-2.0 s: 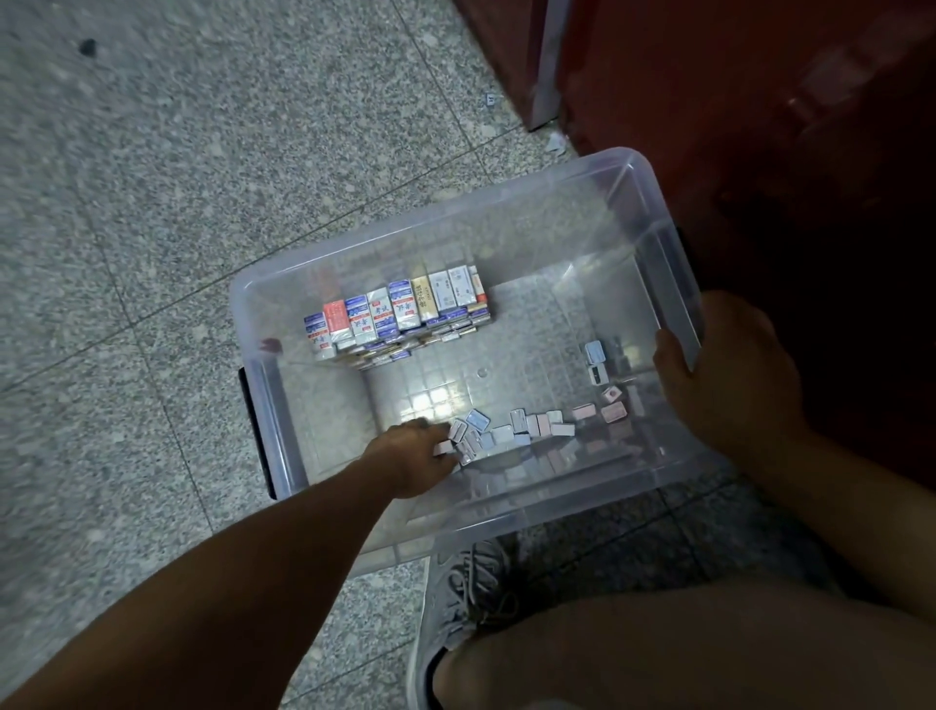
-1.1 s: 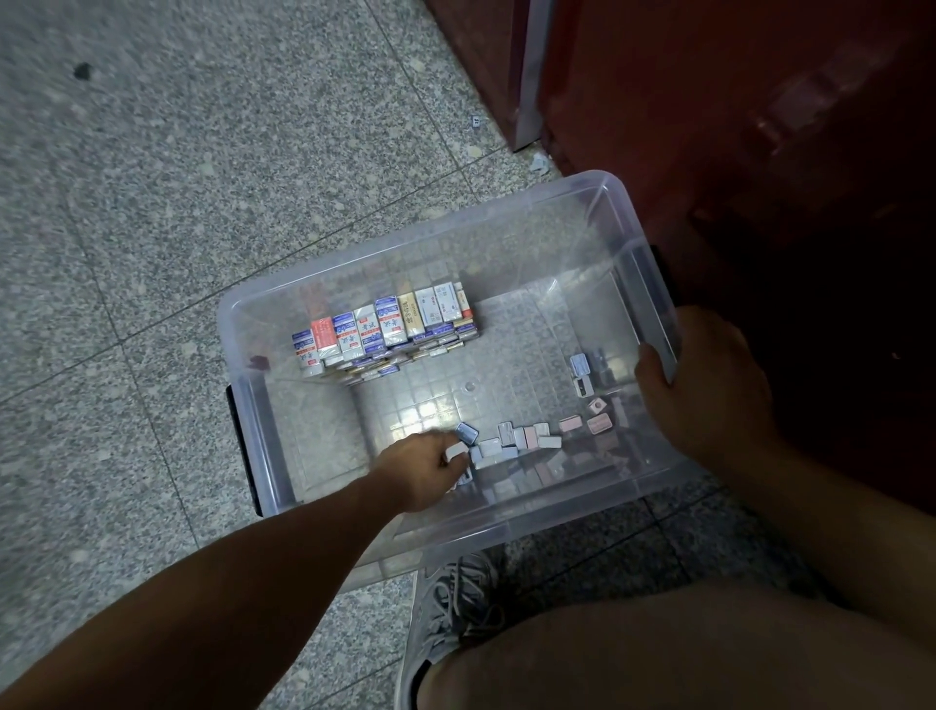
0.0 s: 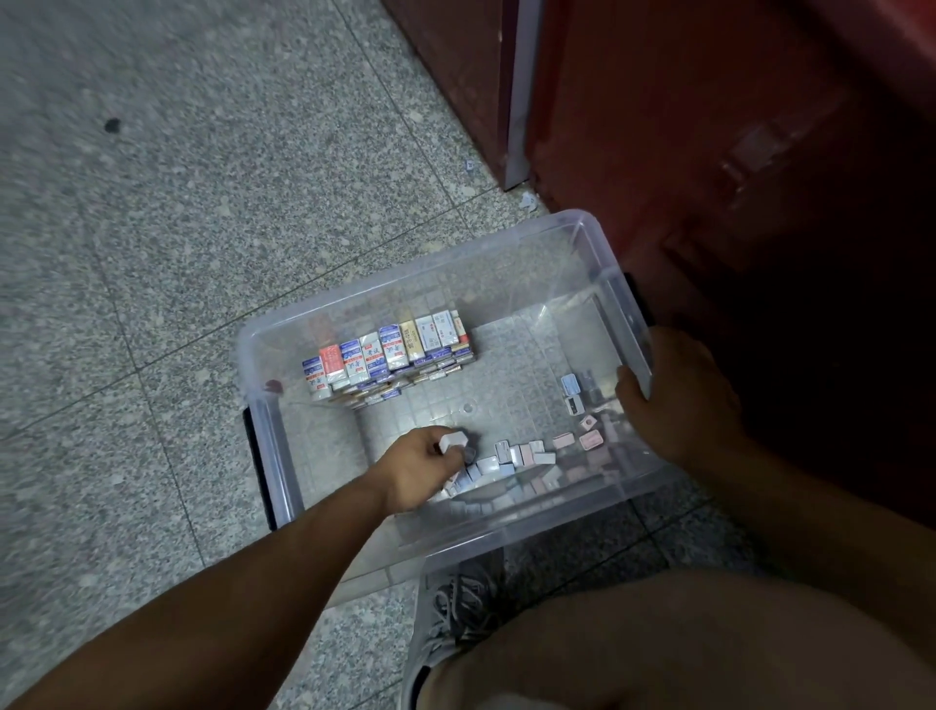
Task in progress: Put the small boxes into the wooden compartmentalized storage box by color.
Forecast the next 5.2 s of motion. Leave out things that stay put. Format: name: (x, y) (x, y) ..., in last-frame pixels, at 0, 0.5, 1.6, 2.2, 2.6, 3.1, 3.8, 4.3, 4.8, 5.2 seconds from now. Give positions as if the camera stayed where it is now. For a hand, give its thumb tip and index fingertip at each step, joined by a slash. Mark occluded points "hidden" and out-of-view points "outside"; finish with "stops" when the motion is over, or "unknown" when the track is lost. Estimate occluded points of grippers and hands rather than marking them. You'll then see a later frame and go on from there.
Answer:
handful of small pastel boxes: (453, 442) (730, 348) hidden hidden hidden hidden hidden hidden hidden hidden
left hand: (459, 447)/(472, 454) (767, 346)/(755, 384) unknown
right hand: (623, 373)/(650, 358) (925, 392)/(893, 331) unknown

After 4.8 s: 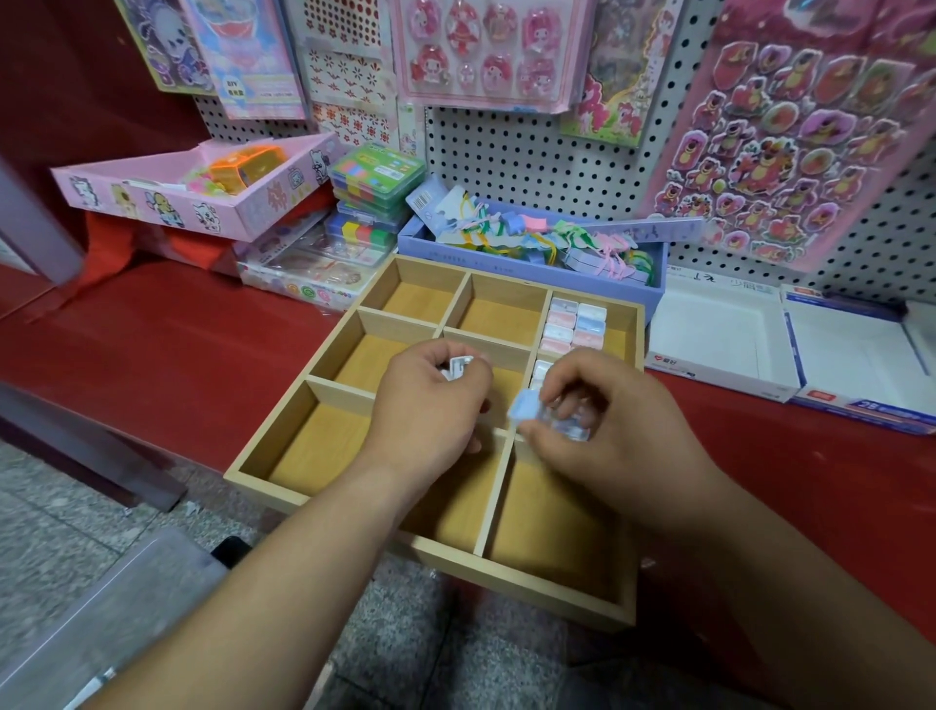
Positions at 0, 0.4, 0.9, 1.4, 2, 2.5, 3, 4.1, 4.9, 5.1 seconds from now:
handful of small pastel boxes: (458, 367) (479, 378) (461, 384) (444, 378) (454, 389) (452, 387) (466, 383) (454, 385) (461, 392) (455, 384)
small light blue box: (525, 407) (583, 408) hidden hidden hidden hidden hidden hidden hidden hidden
small white and gray box: hidden (489, 375) (505, 379) (569, 396) (542, 402) (542, 413) hidden hidden hidden hidden
small pink box: hidden hidden hidden hidden (468, 396) (477, 407) (520, 405) (570, 438) hidden hidden
small white and gray box: hidden hidden hidden hidden hidden hidden hidden (486, 381) (561, 406) (539, 426)
left hand: (484, 362)/(491, 370) (526, 382)/(495, 375) (532, 392)/(503, 382) (478, 391)/(494, 370) (483, 404)/(497, 390) (484, 399)/(495, 390) (524, 393)/(496, 387) (521, 397)/(506, 361) (516, 389)/(512, 379) (510, 362)/(486, 387)
right hand: (526, 428)/(539, 407) (562, 415)/(593, 407) (546, 416)/(547, 381) (551, 404)/(525, 365) (542, 414)/(549, 423) (532, 421)/(539, 420) (492, 430)/(520, 397) (576, 432)/(574, 433) (553, 411)/(561, 412) (538, 425)/(545, 436)

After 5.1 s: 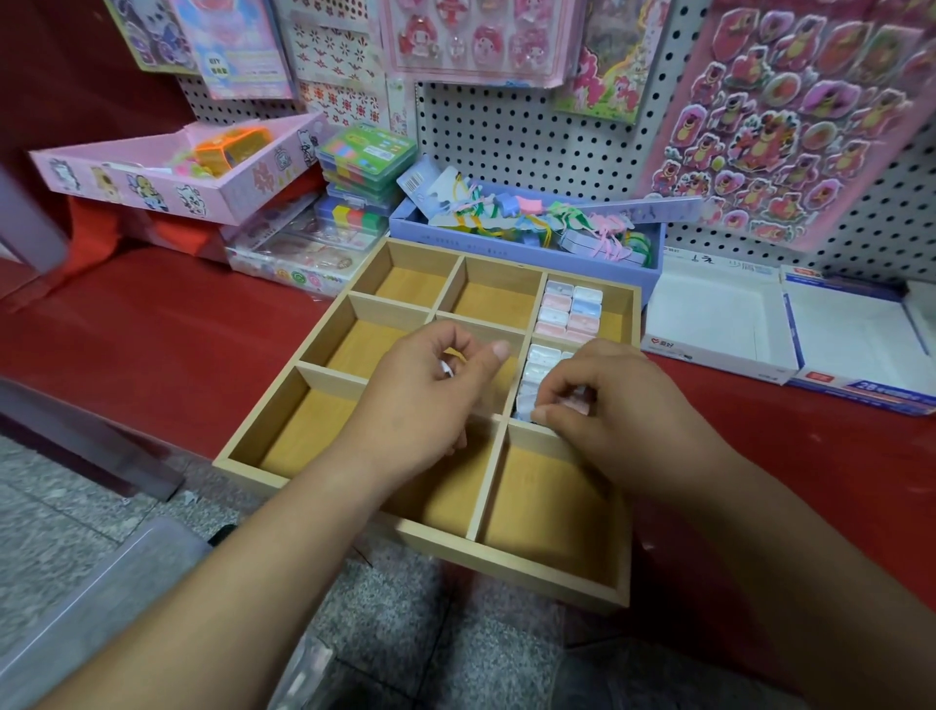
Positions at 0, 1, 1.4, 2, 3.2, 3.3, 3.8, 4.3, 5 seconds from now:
small white box: hidden (508, 390) (553, 389) (560, 421) hidden hidden hidden hidden hidden
small pink box: hidden hidden hidden hidden (527, 380) (536, 376) (542, 396) (513, 459) (514, 466)
small pink box: hidden hidden hidden hidden (514, 372) (521, 373) (479, 398) (478, 410) (492, 428)
left hand: (502, 344)/(478, 369) (526, 410)/(519, 393) (529, 391)/(508, 378) (521, 363)/(484, 404) (523, 385)/(519, 365) (509, 380)/(513, 351) (481, 375)/(481, 360) (481, 389)/(478, 393) (483, 438)/(484, 409)
right hand: (532, 408)/(539, 419) (505, 404)/(507, 373) (552, 386)/(566, 395) (583, 418)/(576, 438) (525, 400)/(529, 393) (539, 385)/(540, 386) (559, 386)/(548, 397) (522, 431)/(525, 445) (494, 462)/(505, 439)

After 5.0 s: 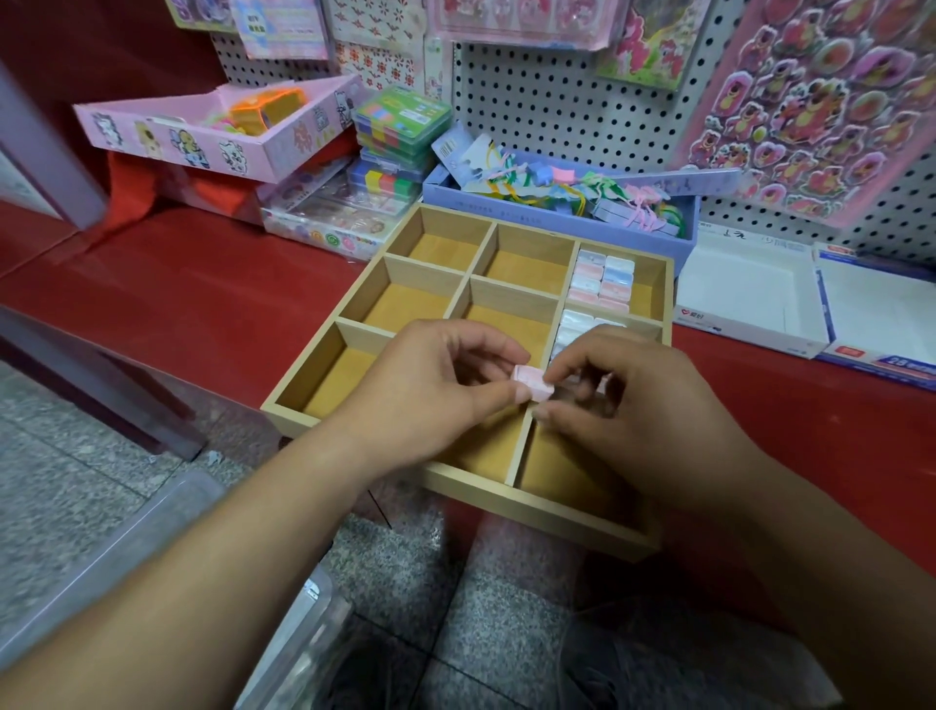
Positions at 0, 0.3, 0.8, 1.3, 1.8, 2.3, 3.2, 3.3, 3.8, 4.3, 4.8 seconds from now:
small pink box: (532, 384) (556, 424) (548, 440) stops
handful of small blue and white boxes: hidden hidden hidden hidden hidden outside outside outside (119, 634) (364, 439) (486, 380)
small white box: hidden hidden hidden hidden hidden hidden hidden hidden (156, 614) (425, 449) (553, 468)
left hand: (523, 394)/(524, 366) (477, 367)/(471, 338) (456, 396)/(433, 359) (99, 484)/(107, 503) (212, 706)/(206, 686) outside outside (257, 709)/outside (169, 615)/(156, 627) (433, 446)/(416, 457) (525, 405)/(517, 380)
right hand: (535, 415)/(546, 393) (569, 438)/(577, 441) (545, 452)/(553, 440) (303, 569)/(314, 585) (266, 564)/(286, 531) (257, 560)/(274, 530) (275, 558)/(284, 531) (273, 560)/(282, 532) (218, 579)/(187, 567) (441, 464)/(443, 465) (557, 474)/(568, 474)

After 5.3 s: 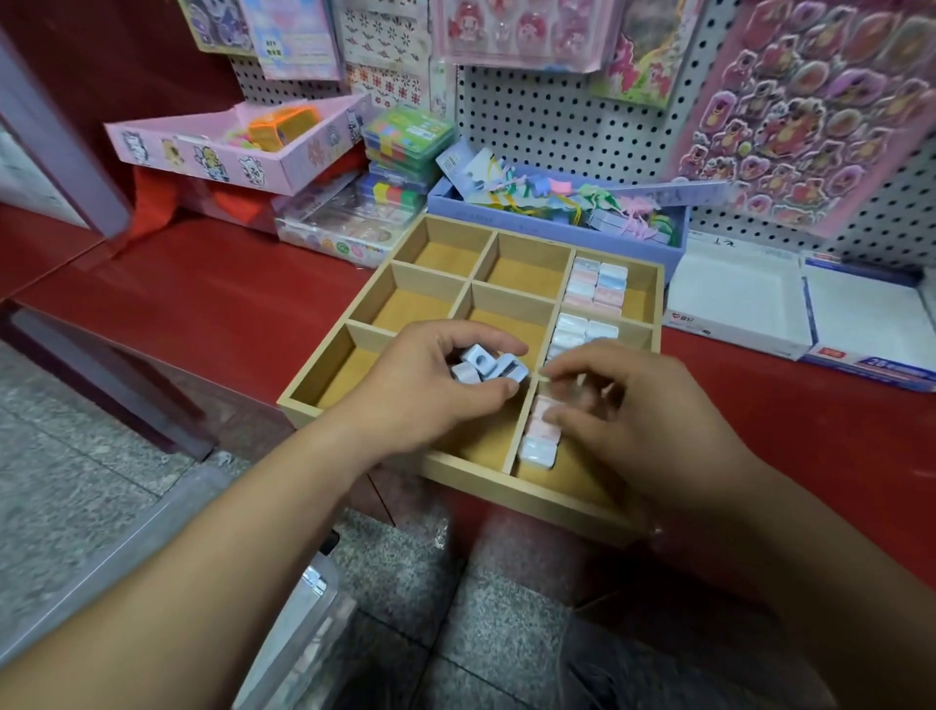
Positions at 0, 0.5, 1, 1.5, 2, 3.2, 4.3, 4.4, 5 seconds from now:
handful of small blue and white boxes: (484, 365) (486, 374) (487, 380) (483, 385) (484, 377) (489, 394) hidden hidden hidden
small light blue box: (512, 372) (557, 397) (528, 471) stops
small light blue box: (480, 359) (494, 370) (502, 377) (515, 384) (580, 391) (581, 421) stops
small blue and white box: hidden hidden hidden hidden hidden (519, 388) (575, 439) (574, 439) hidden
small white box: hidden hidden hidden hidden hidden hidden (491, 369) (496, 375) (550, 399)
left hand: (511, 385)/(522, 357) (521, 399)/(521, 369) (521, 399)/(521, 368) (535, 411)/(541, 373) (540, 392)/(536, 382) (543, 423)/(546, 371) (510, 374)/(520, 346) (513, 385)/(505, 351) (522, 402)/(550, 381)
right hand: (545, 417)/(540, 389) (557, 416)/(573, 413) (542, 476)/(536, 485) (542, 402)/(556, 402) (590, 401)/(589, 381) (569, 406)/(568, 398) (570, 437)/(589, 436) (571, 438)/(581, 435) (543, 421)/(547, 394)

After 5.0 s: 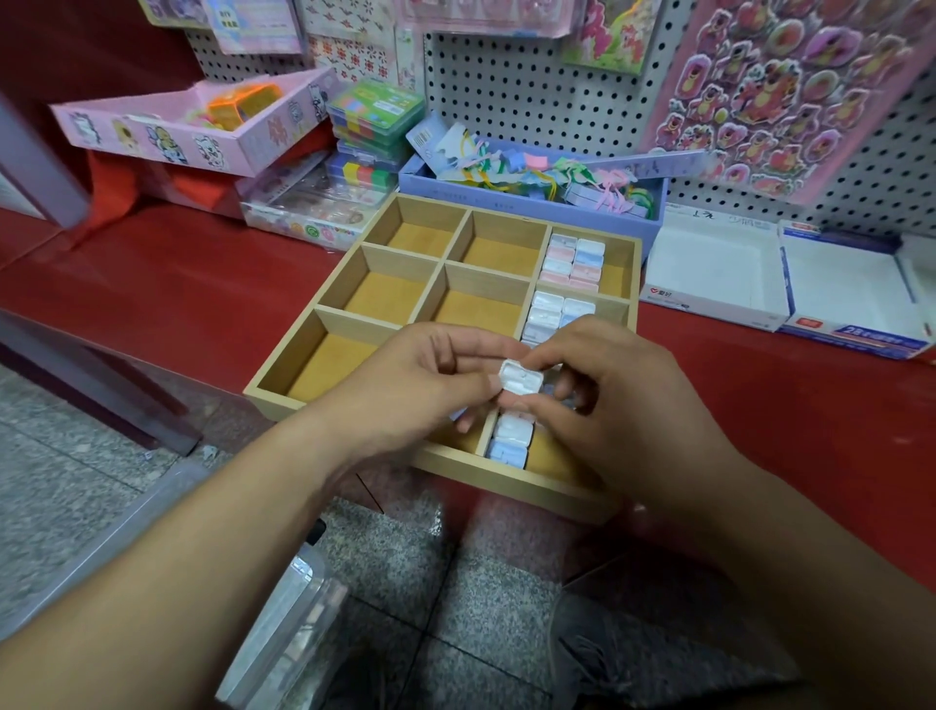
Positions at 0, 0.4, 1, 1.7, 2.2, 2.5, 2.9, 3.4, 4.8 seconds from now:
small white box: (521, 378) (551, 410) (540, 437) (545, 445) (545, 445) (545, 445) (545, 445) (545, 445) hidden
small light blue box: hidden hidden (456, 361) (519, 397) (548, 464) (539, 462) hidden hidden hidden
left hand: (495, 382)/(523, 360) (487, 366)/(495, 350) (455, 377)/(478, 362) (514, 421)/(515, 395) (441, 377)/(447, 365) (444, 373)/(450, 365) (449, 372)/(453, 366) (72, 471)/(74, 495) (307, 616)/(303, 626)
right hand: (513, 401)/(518, 373) (551, 422)/(559, 412) (534, 444)/(545, 439) (519, 414)/(527, 394) (557, 470)/(564, 476) (554, 464)/(550, 473) (518, 466)/(561, 472) (288, 582)/(301, 589) (255, 547)/(284, 528)

